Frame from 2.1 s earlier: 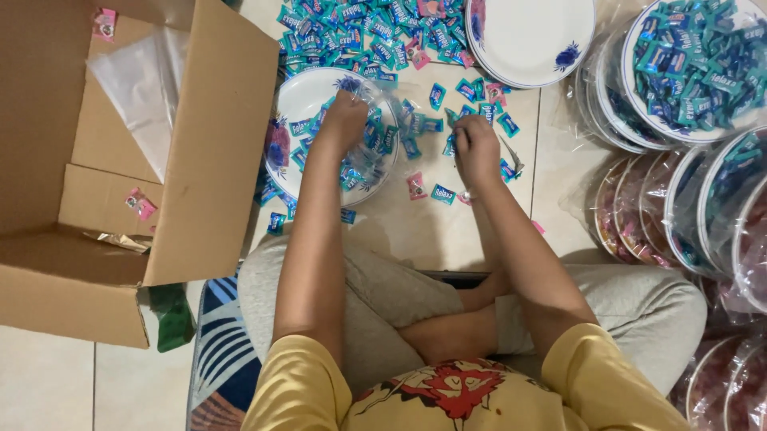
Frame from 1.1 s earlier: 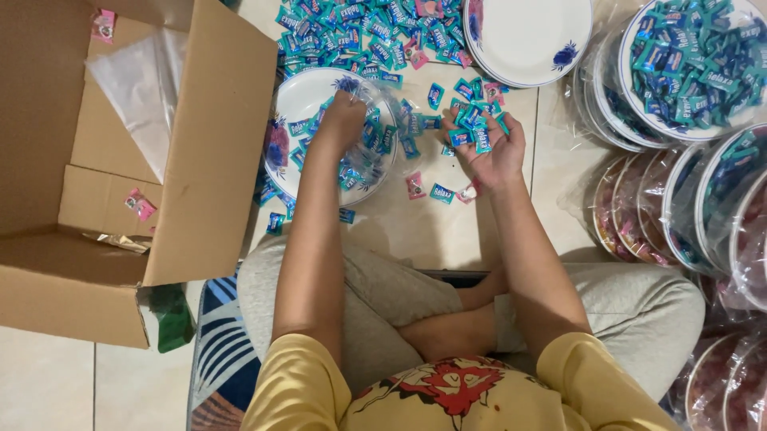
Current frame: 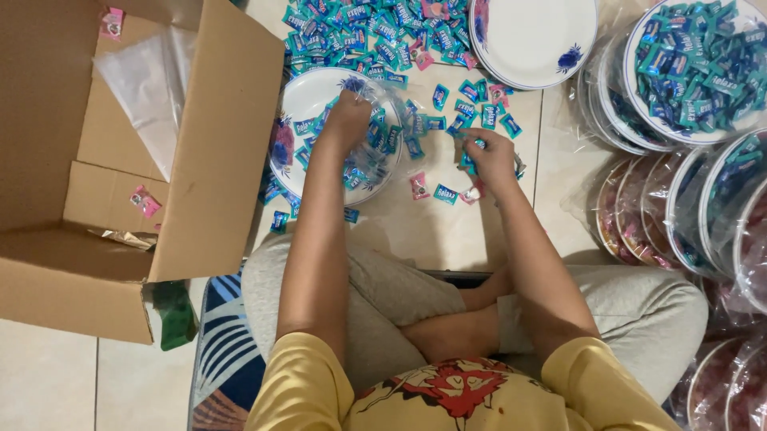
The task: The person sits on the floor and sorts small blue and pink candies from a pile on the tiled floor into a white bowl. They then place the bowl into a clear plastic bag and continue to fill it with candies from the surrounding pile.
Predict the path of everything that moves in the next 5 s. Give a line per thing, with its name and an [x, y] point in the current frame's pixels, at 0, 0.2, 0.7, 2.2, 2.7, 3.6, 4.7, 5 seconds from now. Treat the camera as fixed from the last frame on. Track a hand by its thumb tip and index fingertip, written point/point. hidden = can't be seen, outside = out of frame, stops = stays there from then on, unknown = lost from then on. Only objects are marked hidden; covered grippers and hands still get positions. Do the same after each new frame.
handful of blue candies: [471, 153] [441, 132] hidden hidden hidden hidden hidden hidden
handful of blue candies: hidden hidden hidden [490, 132] [447, 171] [468, 127] hidden hidden
left hand: [361, 103]/[359, 102] [362, 104]/[360, 101] [362, 104]/[360, 99] [367, 104]/[363, 100] [366, 104]/[365, 101] [366, 103]/[361, 99] [346, 100]/[342, 98] [348, 99]/[343, 98]
right hand: [462, 142]/[460, 134] [433, 115]/[431, 107] [365, 104]/[362, 114] [507, 117]/[477, 105] [434, 182]/[442, 142] [461, 133]/[461, 126] [441, 100]/[435, 90] [408, 154]/[401, 126]

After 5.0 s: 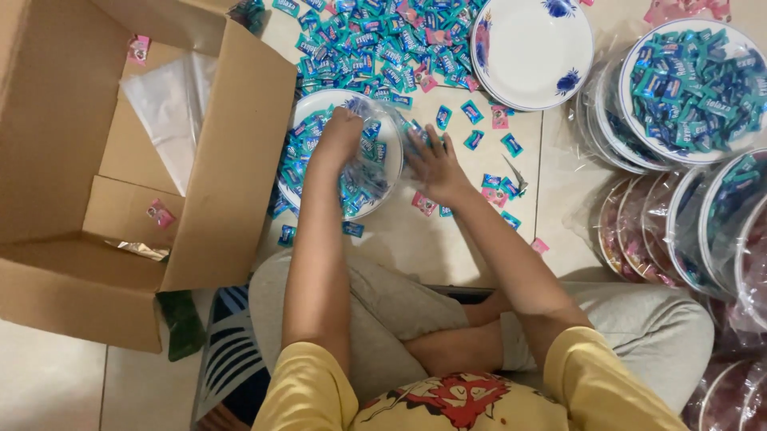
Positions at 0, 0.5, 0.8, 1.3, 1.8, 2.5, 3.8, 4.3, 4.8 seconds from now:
handful of blue candies: hidden [481, 154] [498, 144] [492, 149] [471, 138] hidden hidden hidden hidden
handful of blue candies: hidden hidden hidden hidden hidden hidden [458, 128] [489, 142] [492, 132]
left hand: [357, 119]/[353, 117] [360, 118]/[358, 119] [362, 119]/[360, 123] [357, 121]/[355, 123] [357, 124]/[355, 126] [365, 119]/[362, 121] stops
right hand: [414, 170]/[408, 144] [479, 136]/[482, 127] [542, 126]/[504, 109] [523, 120]/[488, 123] [465, 138]/[474, 133] [416, 124]/[396, 120] [456, 120]/[458, 108] [482, 130]/[487, 119] [535, 114]/[484, 108]

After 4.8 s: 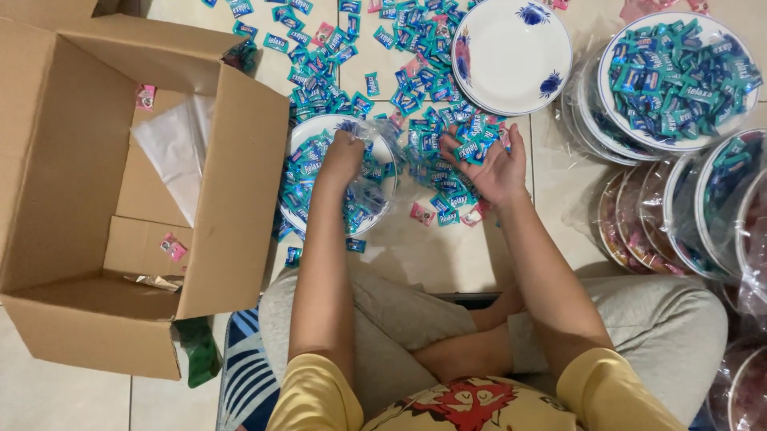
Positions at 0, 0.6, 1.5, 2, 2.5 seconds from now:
handful of blue candies: [476, 142] [375, 167] hidden hidden hidden
handful of blue candies: hidden hidden [451, 168] [474, 161] [473, 158]
right hand: [514, 122]/[465, 120] [384, 153]/[371, 141] [448, 171]/[444, 154] [468, 150]/[476, 144] [496, 141]/[479, 138]

